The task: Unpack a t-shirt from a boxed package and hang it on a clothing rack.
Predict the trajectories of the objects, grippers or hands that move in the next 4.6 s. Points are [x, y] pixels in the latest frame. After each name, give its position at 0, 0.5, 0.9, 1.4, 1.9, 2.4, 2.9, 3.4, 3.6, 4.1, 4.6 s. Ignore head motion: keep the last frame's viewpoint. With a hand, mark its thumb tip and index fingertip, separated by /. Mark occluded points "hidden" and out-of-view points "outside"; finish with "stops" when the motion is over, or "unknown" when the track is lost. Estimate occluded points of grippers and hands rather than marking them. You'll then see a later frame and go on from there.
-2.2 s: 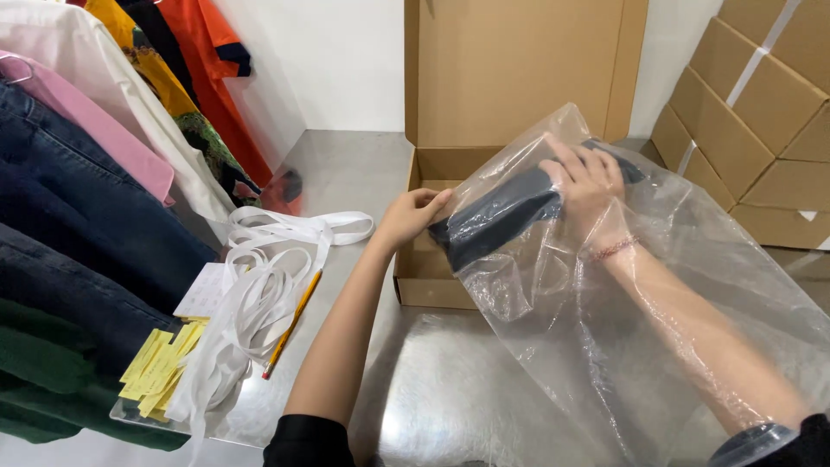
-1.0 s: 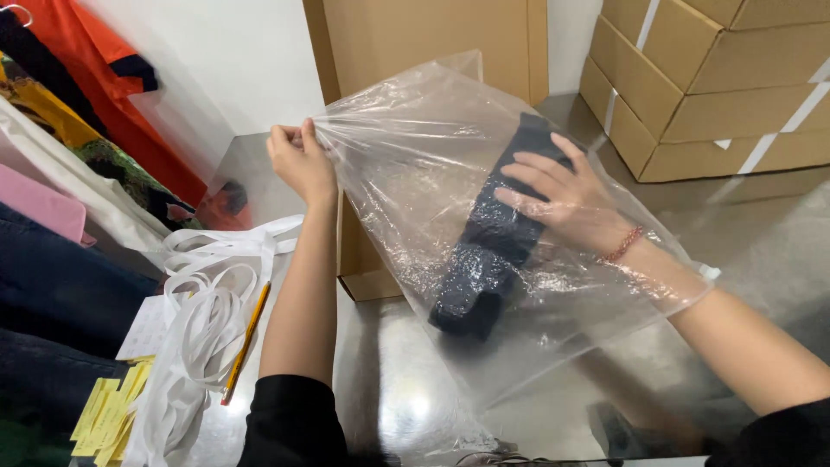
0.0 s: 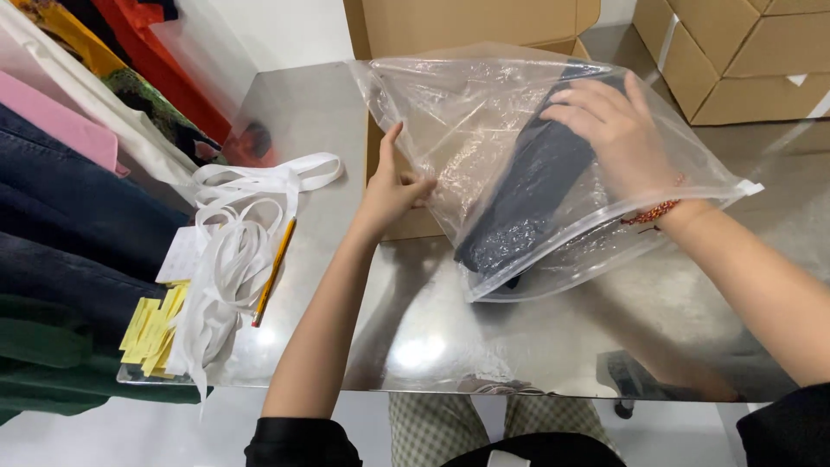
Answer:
black printed t-shirt: [538, 182] [513, 280] [405, 187] [356, 289] outside outside [272, 434] outside outside outside outside
clear plastic zip bag: [532, 169] [499, 155] [526, 169] [526, 169] [526, 169] [526, 169] [526, 169] hidden hidden hidden hidden
left hand: [430, 185]/[400, 123] [400, 152]/[402, 129] [394, 157]/[393, 142] [275, 272]/[196, 239] outside outside outside outside outside outside outside
right hand: [571, 133]/[547, 117] [531, 225]/[496, 205] [492, 226]/[483, 203] [372, 288]/[373, 289] [185, 418]/[199, 435] [230, 463]/[160, 391] [233, 375]/[241, 368] outside/[157, 382] outside outside [203, 463]/[202, 466]

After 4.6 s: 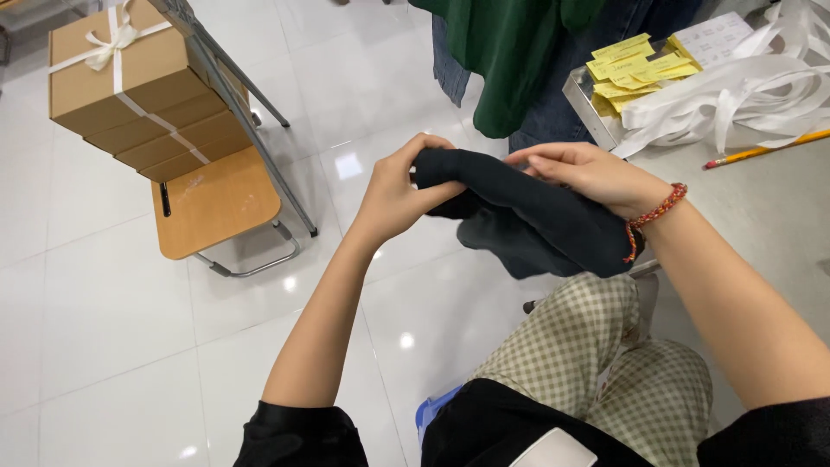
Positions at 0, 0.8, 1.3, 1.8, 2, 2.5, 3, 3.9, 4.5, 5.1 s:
black printed t-shirt: [532, 214] [447, 207] [507, 210] [492, 191] [460, 191] [447, 124] [398, 155] [306, 144] [395, 165] [415, 192]
silver wire hanger: hidden hidden hidden hidden hidden hidden hidden outside outside [461, 74]
left hand: [461, 190]/[455, 152] [385, 153]/[399, 174] [477, 182]/[463, 156] [427, 106]/[445, 98] [468, 29]/[488, 24] outside [217, 26]/[209, 19] outside outside [424, 73]/[423, 90]
right hand: [534, 160]/[512, 160] [529, 175]/[525, 148] [518, 142]/[509, 162] [516, 139]/[528, 120] [519, 105]/[534, 70] [545, 35]/[543, 37] outside outside outside [496, 164]/[492, 135]

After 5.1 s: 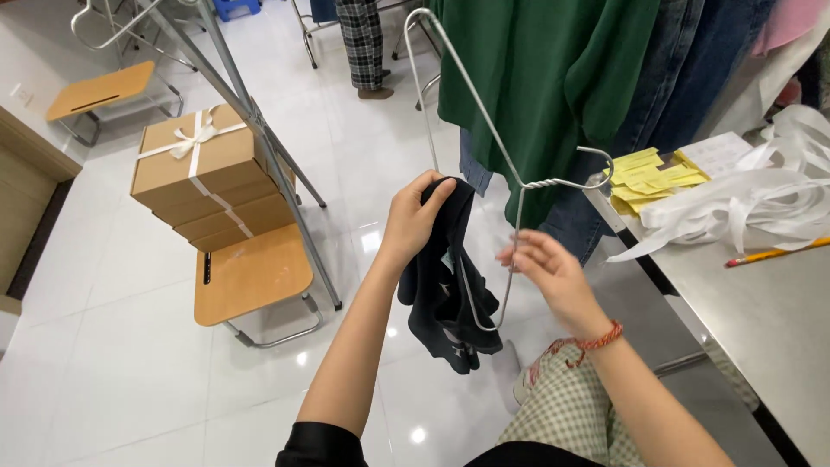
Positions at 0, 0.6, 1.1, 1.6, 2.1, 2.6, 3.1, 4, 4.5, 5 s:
black printed t-shirt: [444, 279] [419, 298] [399, 298] [406, 297] [395, 307] [394, 303] [436, 310] outside [388, 11] [728, 250]
silver wire hanger: [486, 182] [551, 170] [492, 202] [487, 207] [455, 215] [408, 233] [417, 228] outside outside outside
left hand: [456, 182]/[454, 194] [438, 184]/[438, 191] [401, 188]/[408, 190] [344, 218]/[352, 219] [316, 230]/[321, 231] [336, 253]/[337, 245] [344, 227]/[347, 220] [409, 126]/[418, 102] [427, 140]/[438, 123] [589, 172]/[605, 171]
right hand: [517, 258]/[513, 232] [626, 170]/[588, 161] [555, 193]/[532, 209] [534, 168]/[525, 197] [496, 162]/[499, 191] [413, 213]/[416, 203] [573, 263]/[542, 260] outside outside [594, 151]/[581, 148]

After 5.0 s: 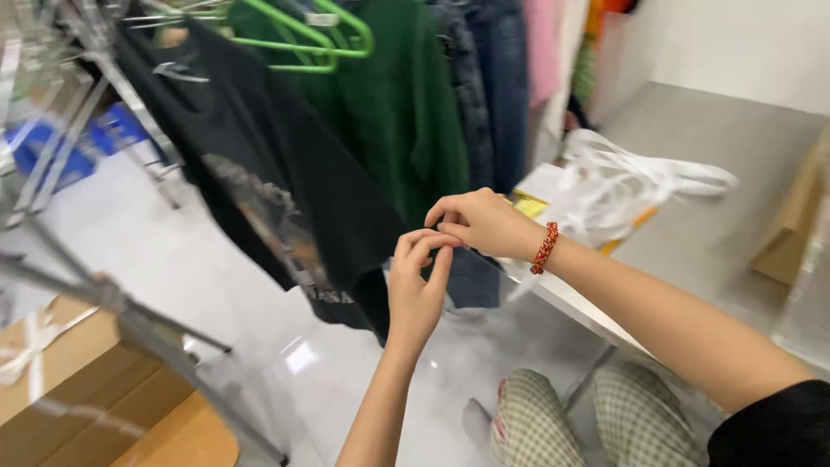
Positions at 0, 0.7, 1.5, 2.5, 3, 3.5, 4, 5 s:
clear plastic zip bag: [811, 292] outside outside outside outside outside outside outside
left hand: [449, 248]/[460, 243] [763, 317]/[745, 312] outside outside [812, 273]/[769, 252] outside outside [744, 263]/[763, 270]
right hand: [448, 226]/[438, 226] outside outside outside outside outside outside outside

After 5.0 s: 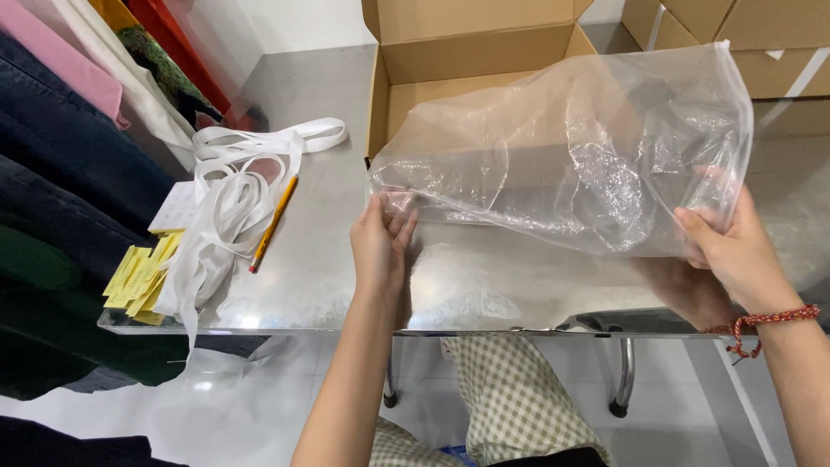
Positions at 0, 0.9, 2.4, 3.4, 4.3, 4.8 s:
clear plastic zip bag: [571, 156] [526, 184] [525, 218] [514, 234] [505, 200] [457, 194]
left hand: [373, 197]/[395, 192] [355, 203]/[361, 213] [310, 130]/[318, 155] [633, 37]/[632, 40] outside outside
right hand: [682, 215]/[695, 166] [689, 156]/[680, 173] [692, 61]/[687, 63] [662, 16]/[644, 35] [620, 71]/[624, 94] [672, 138]/[660, 143]

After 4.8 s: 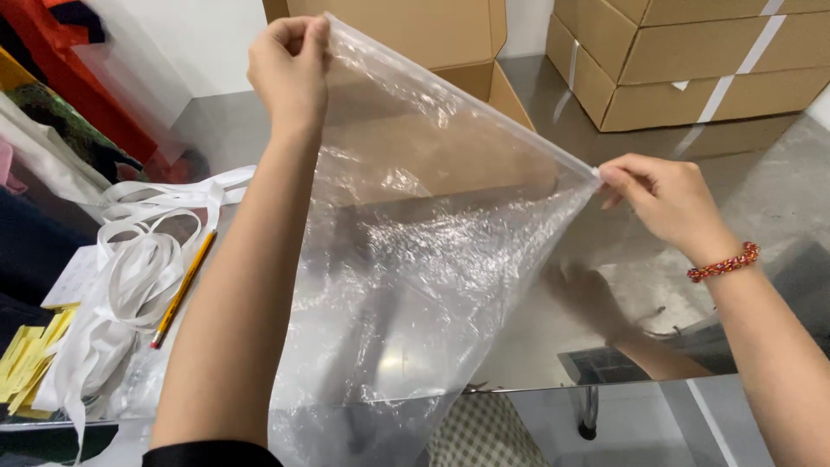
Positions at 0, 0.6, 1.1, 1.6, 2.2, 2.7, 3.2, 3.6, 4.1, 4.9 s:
clear plastic zip bag: [402, 240] [372, 268] [413, 295] [422, 273] [456, 144] [440, 234] [496, 210] [784, 135] [766, 176] [782, 173]
left hand: [319, 23]/[322, 32] [249, 85]/[224, 72] [272, 249]/[287, 250] [264, 207]/[269, 212] [263, 123]/[169, 15] [313, 214]/[291, 179] [369, 182]/[355, 156] [549, 174]/[552, 149] [542, 206]/[549, 202] [532, 181]/[543, 181]
right hand: [608, 178]/[598, 182] [471, 281]/[468, 298] [527, 237]/[511, 251] [559, 191]/[547, 195] [639, 89]/[669, 9] [547, 190]/[571, 135] [645, 201]/[634, 208] outside outside [765, 251]/[770, 246]

